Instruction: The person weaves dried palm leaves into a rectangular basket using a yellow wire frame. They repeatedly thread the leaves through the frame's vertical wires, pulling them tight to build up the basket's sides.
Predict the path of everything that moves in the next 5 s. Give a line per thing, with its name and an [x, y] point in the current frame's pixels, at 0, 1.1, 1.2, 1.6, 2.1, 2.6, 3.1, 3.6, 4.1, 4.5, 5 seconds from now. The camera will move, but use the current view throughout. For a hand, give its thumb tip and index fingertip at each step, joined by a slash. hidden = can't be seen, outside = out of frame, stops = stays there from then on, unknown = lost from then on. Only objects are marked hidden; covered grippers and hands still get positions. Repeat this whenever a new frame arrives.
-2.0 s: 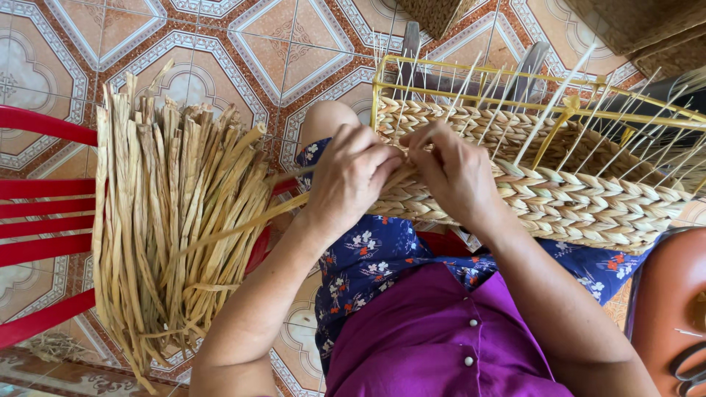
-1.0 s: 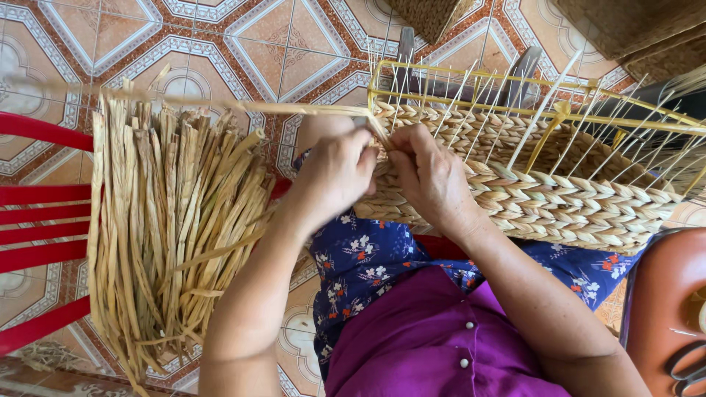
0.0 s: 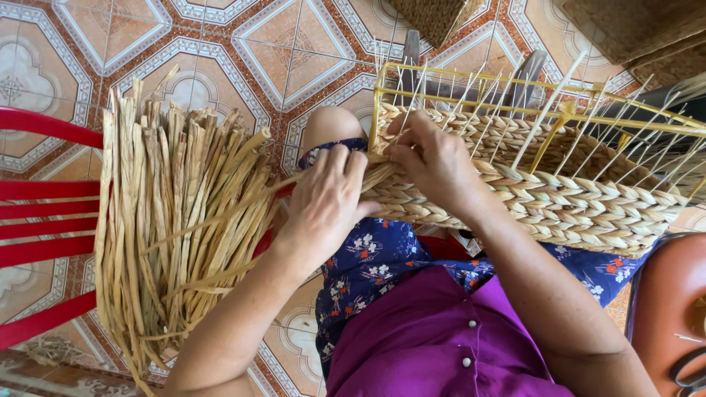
woven basket with yellow wire frame: [532, 174] [525, 178] [528, 177] [530, 181] [530, 178] [535, 178] [534, 174] [534, 176] [516, 185] [512, 190] [529, 178]
long dried palm leaf strand: [248, 201] [279, 63] [279, 64] [295, 81] [275, 130] [317, 205] [314, 96] [266, 109] [268, 162] [258, 166] [252, 130]
thin dried palm leaf strand: [237, 270] [314, 268] [332, 283] [332, 283] [332, 283] [332, 283] [332, 283] [332, 283] [332, 283] [332, 283] [298, 270]
short dried palm leaf strand: hidden [365, 60] [369, 70] [386, 72] [361, 140] [348, 140] [327, 147] [291, 134] hidden hidden hidden
left hand: [370, 195]/[352, 161] [359, 142]/[369, 130] [366, 136]/[379, 120] [368, 131]/[386, 117] [350, 122]/[361, 123] [328, 110]/[341, 125] [283, 117]/[291, 119] [196, 112]/[208, 102] [194, 151]/[226, 158] [376, 256]/[375, 233] [364, 188]/[353, 174]
right hand: [397, 143]/[402, 133] [387, 147]/[389, 132] [391, 150]/[385, 134] [380, 177]/[379, 141] [420, 175]/[410, 150] [538, 178]/[530, 161] [539, 175]/[529, 163] [509, 168]/[499, 156] [364, 159]/[346, 149] [341, 172]/[355, 153] [338, 142]/[347, 138]

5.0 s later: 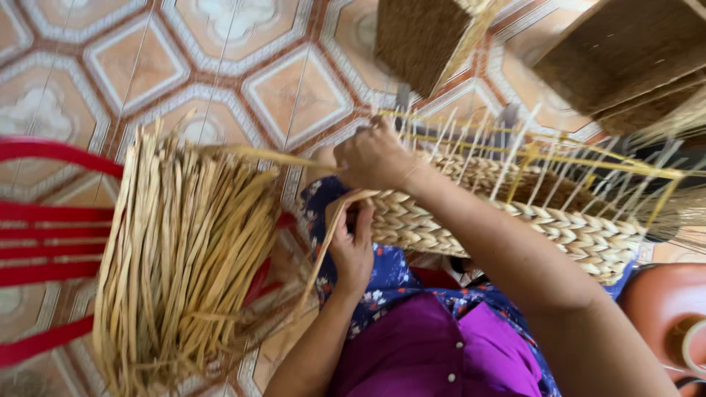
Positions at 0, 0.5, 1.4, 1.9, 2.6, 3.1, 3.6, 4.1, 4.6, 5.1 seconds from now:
woven basket with yellow wire frame: [513, 204] [495, 200] [508, 205] [510, 233] [499, 242] [515, 218] [504, 209] [506, 203] stops
long dried palm leaf strand: [270, 157] [266, 136] [279, 208] [285, 246] [272, 226] [290, 238] [320, 202] [532, 234] [529, 219] [546, 239]
thin dried palm leaf strand: [318, 262] [283, 256] [313, 172] [367, 135] [452, 220] [412, 309] [412, 309] [412, 309] [412, 309] [426, 299]
short dried palm leaf strand: hidden hidden [307, 189] [306, 222] [297, 214] [339, 200] [386, 185] [433, 197] [415, 168] [417, 189]
left hand: [367, 209]/[358, 197] [351, 191]/[354, 189] [367, 176]/[372, 171] [357, 211]/[375, 199] [364, 206]/[359, 206] [357, 199]/[374, 177] [364, 189]/[372, 180] [382, 181]/[382, 177] [378, 177]/[376, 169] [390, 183]/[398, 175]
right hand: [345, 169]/[353, 167] [342, 169]/[350, 170] [393, 173]/[385, 161] [385, 190]/[386, 167] [433, 260]/[425, 260] [437, 294]/[412, 287] [385, 182]/[381, 180] [518, 216]/[498, 207] [398, 172]/[398, 170] [424, 200]/[437, 183]

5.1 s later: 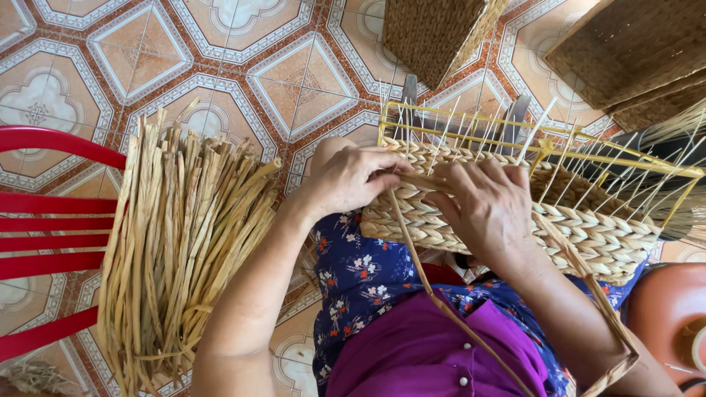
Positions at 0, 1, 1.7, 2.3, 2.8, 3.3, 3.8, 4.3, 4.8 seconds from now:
long dried palm leaf strand: [557, 237] [568, 248] [480, 206] [523, 250] [526, 179] [536, 197] [503, 208] [537, 226] [535, 240]
thin dried palm leaf strand: [432, 296] [512, 99] [481, 231] [502, 189] [441, 188] [437, 208] [472, 240] [451, 220] [496, 181]
short dried palm leaf strand: [425, 183] [452, 221] [422, 221] [426, 195] hidden hidden hidden hidden hidden
left hand: [397, 176]/[405, 168] [403, 168]/[404, 165] [414, 175]/[422, 173] [416, 162]/[412, 157] [414, 171]/[412, 171] [420, 171]/[423, 171] [434, 170]/[438, 174] [428, 176]/[438, 160] [439, 179]/[441, 162]
right hand: [432, 194]/[446, 177] [429, 172]/[426, 153] [462, 200]/[476, 191] [437, 209]/[448, 200] [445, 194]/[443, 185] [456, 183]/[454, 179] [458, 199]/[464, 193] [460, 228]/[465, 220] [469, 181]/[472, 165]

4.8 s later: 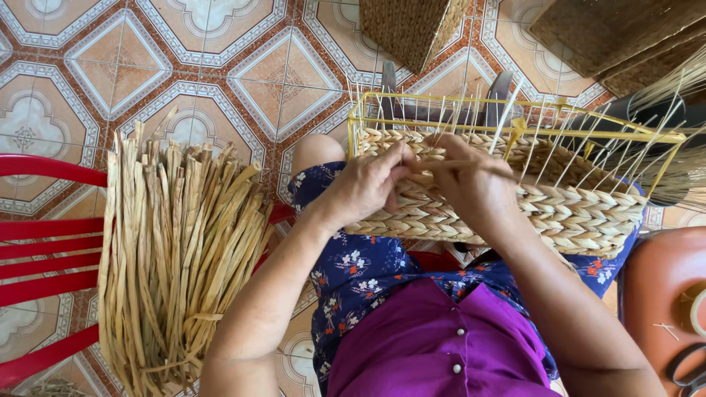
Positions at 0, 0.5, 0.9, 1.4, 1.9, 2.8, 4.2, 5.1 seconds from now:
long dried palm leaf strand: [513, 221] [485, 238] [487, 232] [537, 215] [527, 169] [593, 210] [597, 189] [530, 204]
thin dried palm leaf strand: [463, 165] [469, 175] [461, 180] [449, 184] [466, 204] [499, 241] [481, 193] hidden
left hand: [410, 169]/[411, 151] [428, 169]/[433, 167] [415, 147]/[415, 141] [438, 178]/[438, 172] [428, 167]/[432, 161] [443, 157]/[445, 158] [465, 172]/[468, 169] [480, 191]/[478, 183]
right hand: [442, 168]/[445, 151] [473, 191]/[483, 166] [474, 191]/[487, 178] [444, 184]/[452, 180] [459, 167]/[463, 143] [491, 188]/[499, 182] [512, 190]/[527, 175] [532, 204]/[545, 204]

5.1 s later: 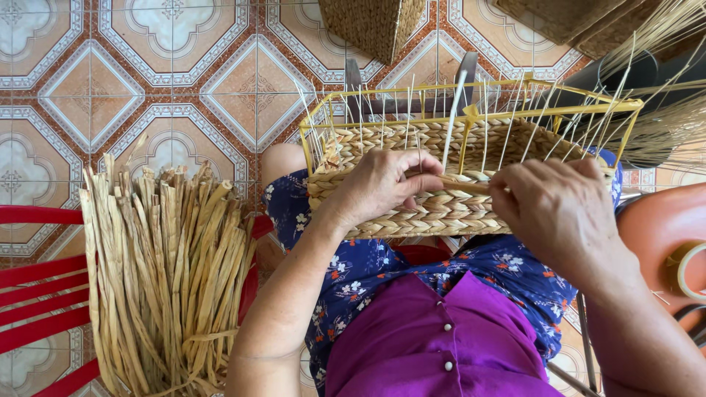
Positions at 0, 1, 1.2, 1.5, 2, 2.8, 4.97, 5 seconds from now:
long dried palm leaf strand: [491, 191] [540, 170] [540, 134] [513, 178] [513, 177] [559, 207] [537, 200] [537, 200]
thin dried palm leaf strand: hidden [457, 195] [467, 198] [494, 222] [494, 214] hidden hidden hidden
left hand: [440, 184]/[439, 175] [434, 171]/[435, 162] [439, 164]/[437, 159] [445, 170]/[447, 168] [427, 153]/[427, 143] [453, 162]/[450, 157] [159, 237]/[151, 241] [159, 233]/[151, 236]
right hand: [493, 190]/[505, 190] [504, 148]/[504, 152] [530, 151]/[510, 155] [493, 190]/[500, 160] [501, 215]/[497, 187] [483, 150]/[476, 132] [614, 215]/[601, 205] [614, 212]/[601, 203]

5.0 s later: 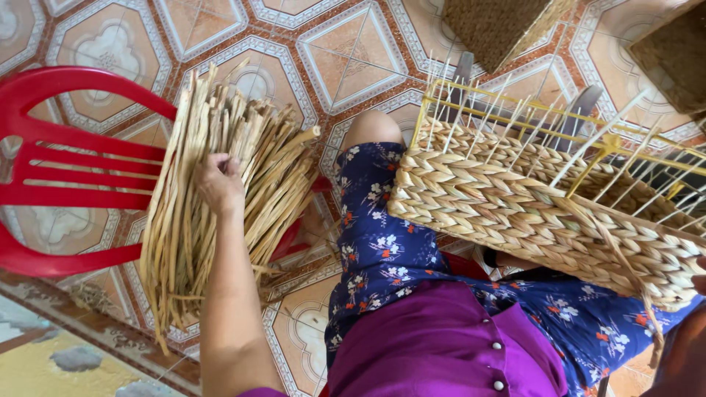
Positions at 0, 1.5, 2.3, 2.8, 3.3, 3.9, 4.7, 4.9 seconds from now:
woven basket with yellow wire frame: [554, 204] [573, 193] [564, 192] [561, 193] [577, 191] [574, 192] [555, 189] [564, 190]
long dried palm leaf strand: [621, 259] [604, 283] [632, 321] [633, 319] [574, 241] [656, 192] [577, 231] [594, 221]
long pale palm leaf strand: [204, 154] hidden outside outside outside outside outside [690, 326]
left hand: [234, 157]/[227, 157] [557, 200]/[564, 194] [562, 180]/[562, 174] [556, 179]/[554, 172] [558, 204]/[602, 194] [580, 200]/[593, 193] [577, 187]/[584, 185] [597, 203]/[609, 199]
right hand: outside/[698, 285] outside [580, 193]/[590, 187] [572, 192]/[577, 186] [619, 254]/[629, 247] [612, 194]/[621, 181] [639, 247]/[643, 219] [654, 252]/[670, 222]

